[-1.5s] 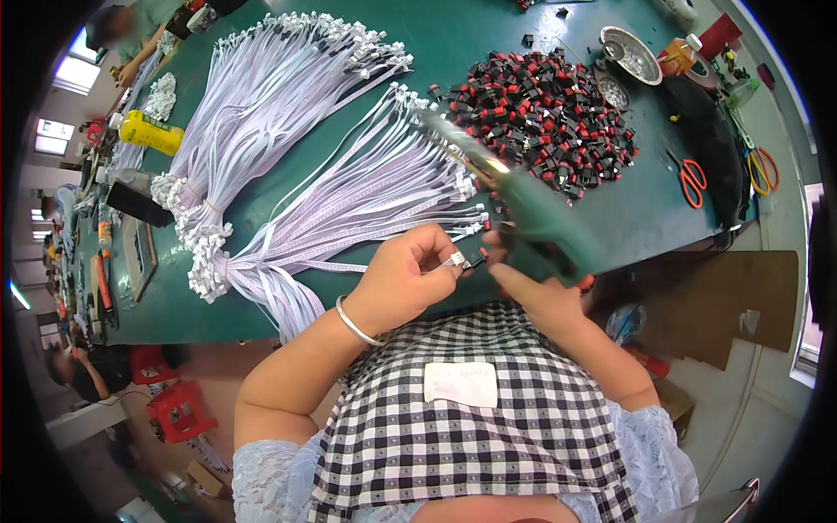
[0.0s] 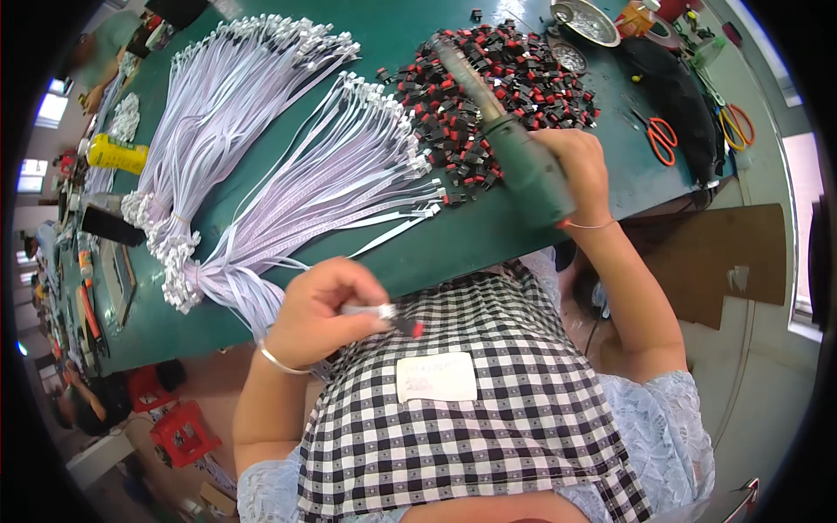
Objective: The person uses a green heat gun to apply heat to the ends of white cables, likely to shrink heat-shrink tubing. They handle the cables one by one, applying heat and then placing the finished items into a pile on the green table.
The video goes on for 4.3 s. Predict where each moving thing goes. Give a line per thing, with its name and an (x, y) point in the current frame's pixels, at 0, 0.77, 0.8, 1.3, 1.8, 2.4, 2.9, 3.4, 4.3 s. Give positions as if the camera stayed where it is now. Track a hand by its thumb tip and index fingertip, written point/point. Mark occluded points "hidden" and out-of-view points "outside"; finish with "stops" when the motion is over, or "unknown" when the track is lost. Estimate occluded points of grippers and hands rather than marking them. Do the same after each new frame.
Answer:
green soldering heat gun: (517, 154) (590, 154) (587, 158) (544, 183) (534, 187) (483, 184) (537, 205) (557, 312) (554, 307)
white ribbon cable with connector: (390, 234) (396, 231) (397, 232) (425, 251) (412, 242) (408, 249) (402, 245) (399, 225) (401, 222)
black and red switch: hidden (538, 219) (536, 224) (496, 250) (481, 247) (447, 246) (443, 233) (431, 225) (429, 220)
left hand: (382, 325)/(369, 296) (389, 249)/(385, 236) (387, 250)/(385, 237) (397, 272)/(414, 248) (416, 266)/(423, 248) (424, 260)/(420, 254) (425, 250)/(418, 247) (423, 224)/(418, 226) (423, 223)/(419, 223)
right hand: (540, 157)/(536, 136) (545, 217)/(557, 168) (543, 225)/(553, 175) (502, 252)/(512, 197) (489, 259)/(496, 207) (455, 247)/(456, 228) (494, 249)/(494, 218) (550, 326)/(537, 295) (529, 312)/(533, 279)

